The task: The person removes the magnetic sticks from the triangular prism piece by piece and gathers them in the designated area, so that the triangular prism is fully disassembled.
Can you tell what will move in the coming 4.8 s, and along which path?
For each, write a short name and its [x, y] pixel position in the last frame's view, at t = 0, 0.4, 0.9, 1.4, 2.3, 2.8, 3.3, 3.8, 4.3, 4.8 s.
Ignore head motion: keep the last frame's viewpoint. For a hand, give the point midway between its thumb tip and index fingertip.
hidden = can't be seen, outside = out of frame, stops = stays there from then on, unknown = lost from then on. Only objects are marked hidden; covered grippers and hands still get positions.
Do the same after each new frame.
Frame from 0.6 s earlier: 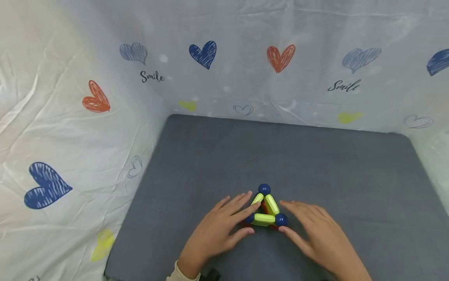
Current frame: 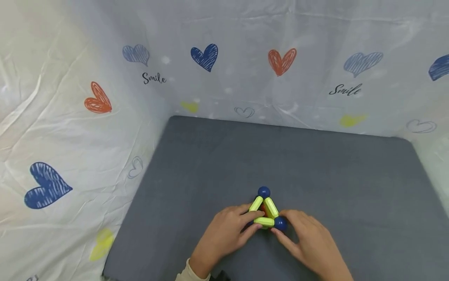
blue magnetic ball: [281, 223] [279, 223] [279, 226] [284, 225] [307, 195] [308, 171] [309, 151] [308, 145] stops
right hand: [275, 226] [271, 224] [269, 226] [272, 224] [299, 197] [303, 171] [305, 151] [304, 144] [294, 139] [265, 186]

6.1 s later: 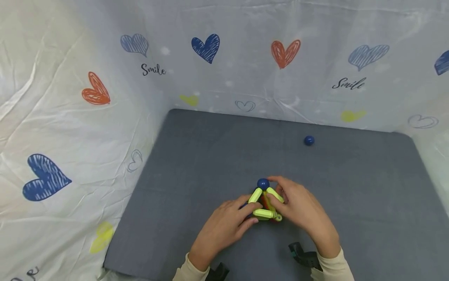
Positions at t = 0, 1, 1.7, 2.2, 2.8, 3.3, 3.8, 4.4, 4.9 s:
short lime magnetic stick: [275, 195] [279, 186] [294, 157] [290, 138] stops
right hand: [264, 189] [270, 187] [291, 157] [288, 138] [286, 138] [285, 134] [273, 155] [264, 199] [259, 215]

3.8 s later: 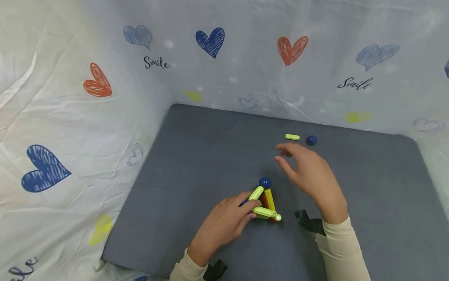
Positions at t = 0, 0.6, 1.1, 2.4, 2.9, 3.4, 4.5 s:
short lime magnetic stick: [263, 212] [263, 212] [263, 211] [262, 219] [263, 226] [296, 167] [292, 145]
right hand: [276, 154] [265, 198] [260, 214] [259, 225] [262, 227] [294, 170] [291, 145]

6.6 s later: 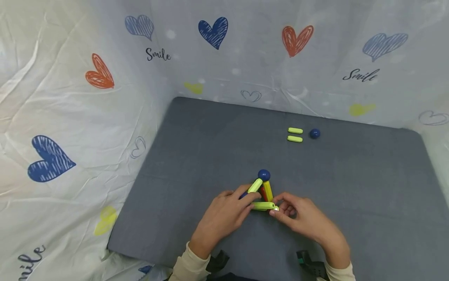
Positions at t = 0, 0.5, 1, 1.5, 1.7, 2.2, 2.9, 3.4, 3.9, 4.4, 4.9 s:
short lime magnetic stick: [276, 208] [275, 208] [277, 208] [284, 207] [286, 207] [286, 207] [288, 207] [301, 174] [300, 154] [294, 148] [293, 147]
right hand: [270, 210] [268, 211] [269, 212] [280, 209] [282, 208] [276, 211] [279, 209] [293, 177] [295, 156] [289, 148] [289, 147]

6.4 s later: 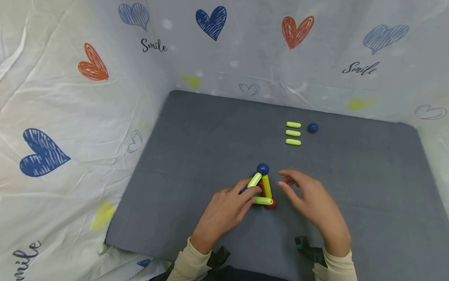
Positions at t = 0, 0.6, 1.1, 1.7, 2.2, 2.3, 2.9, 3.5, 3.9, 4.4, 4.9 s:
long lime magnetic stick: [262, 201] [261, 200] [255, 212] [273, 210] [326, 177] [331, 172] [336, 141] [337, 131] stops
blue magnetic ball: [263, 169] [263, 169] [263, 169] [263, 169] [263, 169] [263, 169] [263, 169] [263, 169] [263, 169] [265, 166] [270, 182]
left hand: [256, 198] [253, 198] [253, 198] [252, 197] [253, 198] [253, 197] [253, 198] [253, 197] [254, 197] [249, 184] [250, 183]
right hand: [278, 180] [260, 203] [249, 213] [264, 209] [318, 174] [322, 168] [332, 141] [333, 130] [325, 120] [265, 166] [266, 186]

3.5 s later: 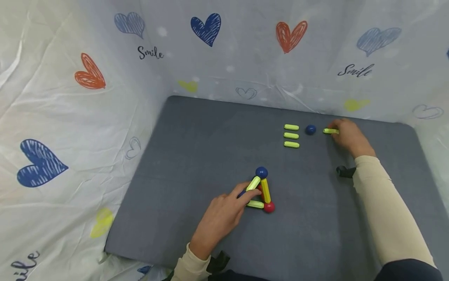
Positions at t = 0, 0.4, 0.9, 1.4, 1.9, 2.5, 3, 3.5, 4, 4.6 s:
magnetic stick and ball prism: [257, 194] [259, 194] [256, 189] [252, 196] stops
blue magnetic ball: [262, 173] [262, 173] [263, 169] [268, 185] [267, 186] [272, 187] [272, 185] [293, 164] [313, 143] [311, 142]
left hand: [251, 201] [252, 201] [247, 187] stops
right hand: [331, 132] [322, 122] [262, 170] [263, 190] [261, 191] [265, 191] [267, 189] [289, 166] [308, 146] [307, 143]

